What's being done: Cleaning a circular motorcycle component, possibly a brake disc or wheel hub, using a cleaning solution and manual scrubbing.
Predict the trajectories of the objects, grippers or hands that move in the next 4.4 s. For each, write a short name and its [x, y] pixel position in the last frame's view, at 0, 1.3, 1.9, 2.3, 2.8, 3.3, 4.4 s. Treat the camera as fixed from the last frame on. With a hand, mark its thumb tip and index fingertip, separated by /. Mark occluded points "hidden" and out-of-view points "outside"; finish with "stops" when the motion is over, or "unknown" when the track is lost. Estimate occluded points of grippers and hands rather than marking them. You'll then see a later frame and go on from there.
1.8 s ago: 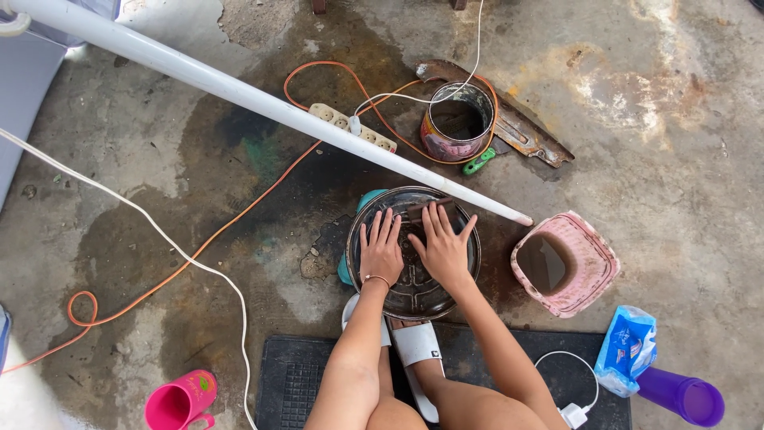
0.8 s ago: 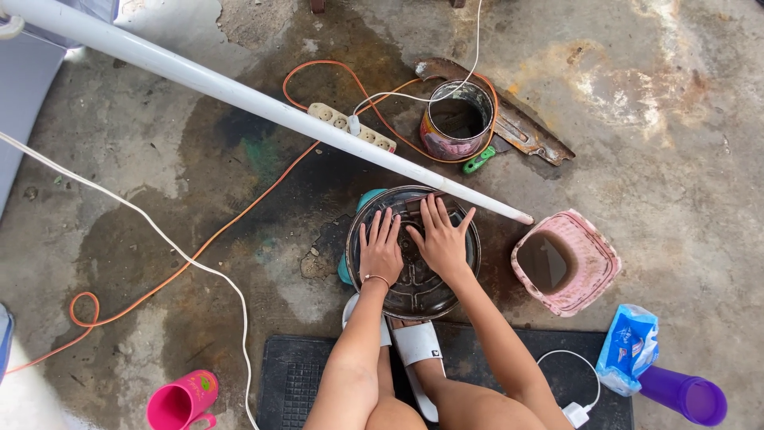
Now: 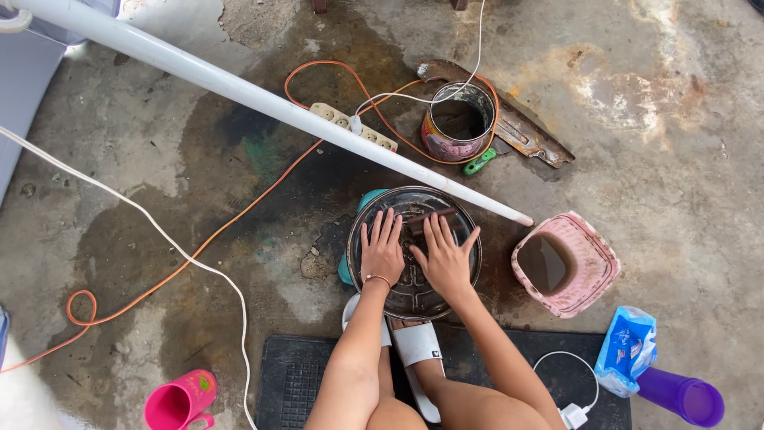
folded brown sandpaper: [432, 222] [432, 214] [432, 216] [433, 229] [431, 214] [433, 238] [433, 250]
right hand: [409, 246]/[425, 220] [408, 237]/[425, 212] [408, 239]/[423, 211] [409, 255]/[425, 229] [408, 238]/[422, 211] [410, 266]/[424, 240] [409, 278]/[423, 251]

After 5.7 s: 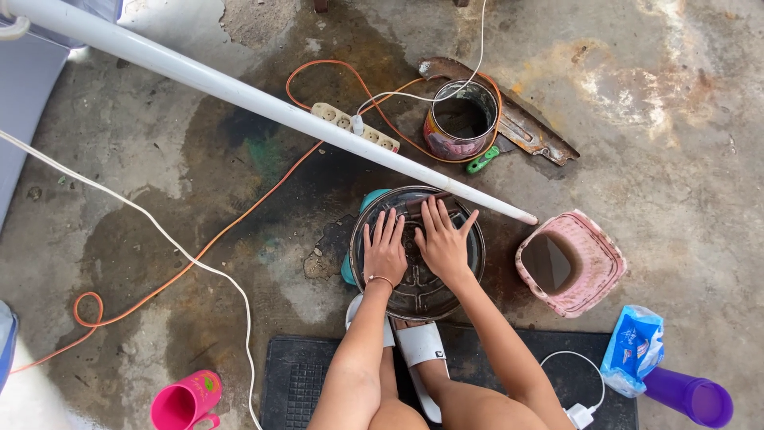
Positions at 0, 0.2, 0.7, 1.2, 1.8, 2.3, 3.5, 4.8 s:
folded brown sandpaper: [434, 207] [434, 208] [435, 235] [434, 217] [434, 208] [436, 243] [434, 227] [432, 205]
right hand: [416, 226]/[422, 202] [420, 229]/[423, 204] [427, 262]/[427, 235] [421, 241]/[425, 214] [421, 232]/[423, 204] [423, 268]/[426, 243] [420, 255]/[424, 226] [415, 229]/[420, 201]

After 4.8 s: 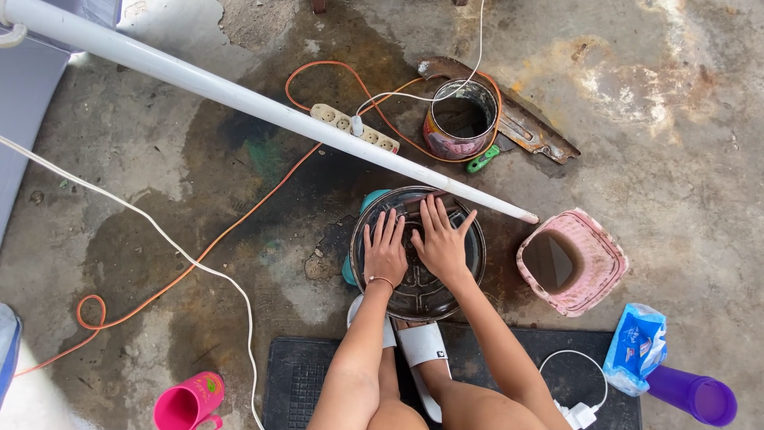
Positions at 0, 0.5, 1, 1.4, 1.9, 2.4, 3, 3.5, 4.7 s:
folded brown sandpaper: [432, 204] [437, 239] [435, 209] [437, 238] [434, 206] [438, 234] [436, 221] [435, 227] [432, 204]
right hand: [415, 229]/[420, 201] [424, 266]/[427, 238] [419, 233]/[424, 206] [424, 265]/[427, 238] [419, 229]/[422, 203] [426, 258]/[429, 233] [419, 246]/[428, 220] [419, 252]/[426, 226] [410, 223]/[423, 198]

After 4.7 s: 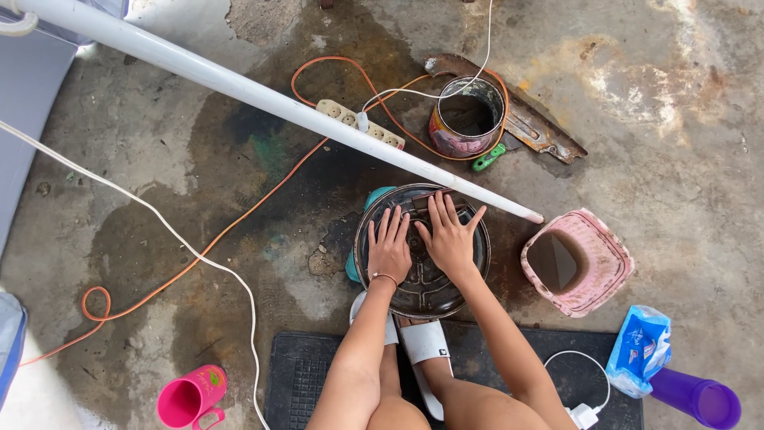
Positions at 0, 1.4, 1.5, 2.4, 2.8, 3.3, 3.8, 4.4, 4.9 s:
folded brown sandpaper: [437, 202] [439, 252] [439, 249] [439, 245] [437, 202] [440, 245] [436, 203] [440, 227] [440, 224]
right hand: [415, 221]/[428, 196] [418, 279]/[430, 252] [419, 274]/[431, 248] [417, 271]/[429, 244] [420, 221]/[427, 197] [427, 271]/[430, 245] [421, 225]/[426, 199] [424, 253]/[428, 229] [423, 249]/[428, 225]

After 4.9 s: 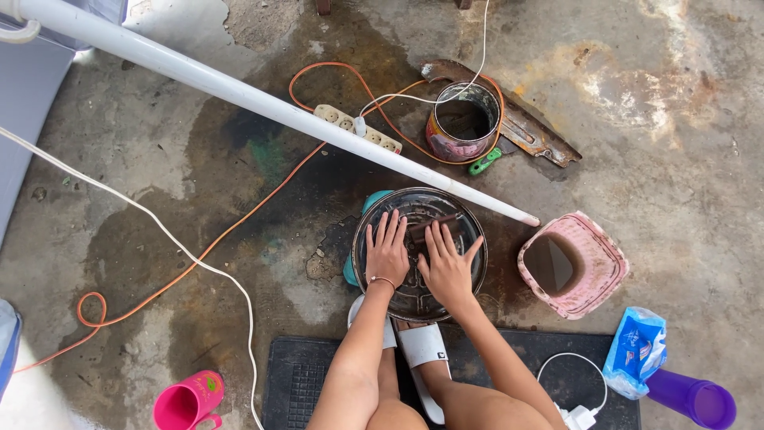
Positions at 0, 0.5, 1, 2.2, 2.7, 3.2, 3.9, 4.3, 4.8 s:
folded brown sandpaper: [437, 228] [434, 223] [436, 233] [439, 246] [437, 211] [440, 240] [440, 242] [437, 221] [437, 232]
right hand: [421, 253]/[425, 228] [422, 245]/[425, 221] [422, 260]/[426, 234] [431, 274]/[431, 245] [426, 233]/[429, 205] [430, 267]/[433, 239] [427, 268]/[431, 240] [425, 245]/[429, 218] [424, 259]/[428, 232]

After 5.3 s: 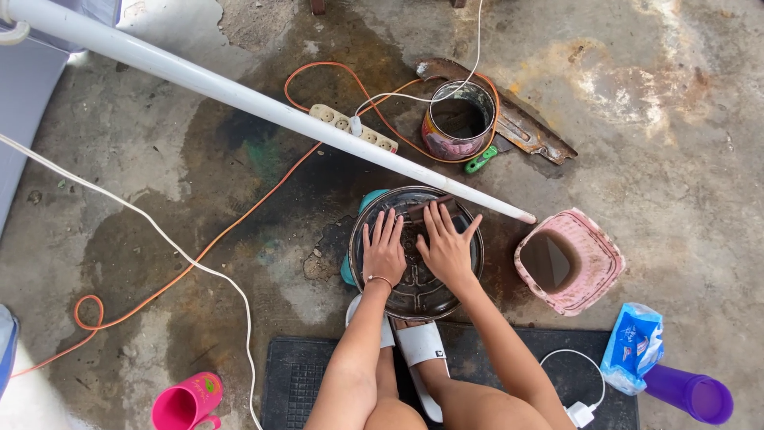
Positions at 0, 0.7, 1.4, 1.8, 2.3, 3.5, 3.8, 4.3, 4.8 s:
folded brown sandpaper: [433, 210] [432, 235] [431, 245] [433, 208] [433, 241] [433, 227] [432, 204] [435, 246] [435, 217]
right hand: [420, 234]/[423, 207] [422, 263]/[424, 234] [420, 271]/[421, 244] [420, 230]/[422, 204] [420, 268]/[423, 241] [424, 255]/[426, 226] [421, 228]/[423, 200] [425, 274]/[426, 245] [424, 244]/[426, 215]

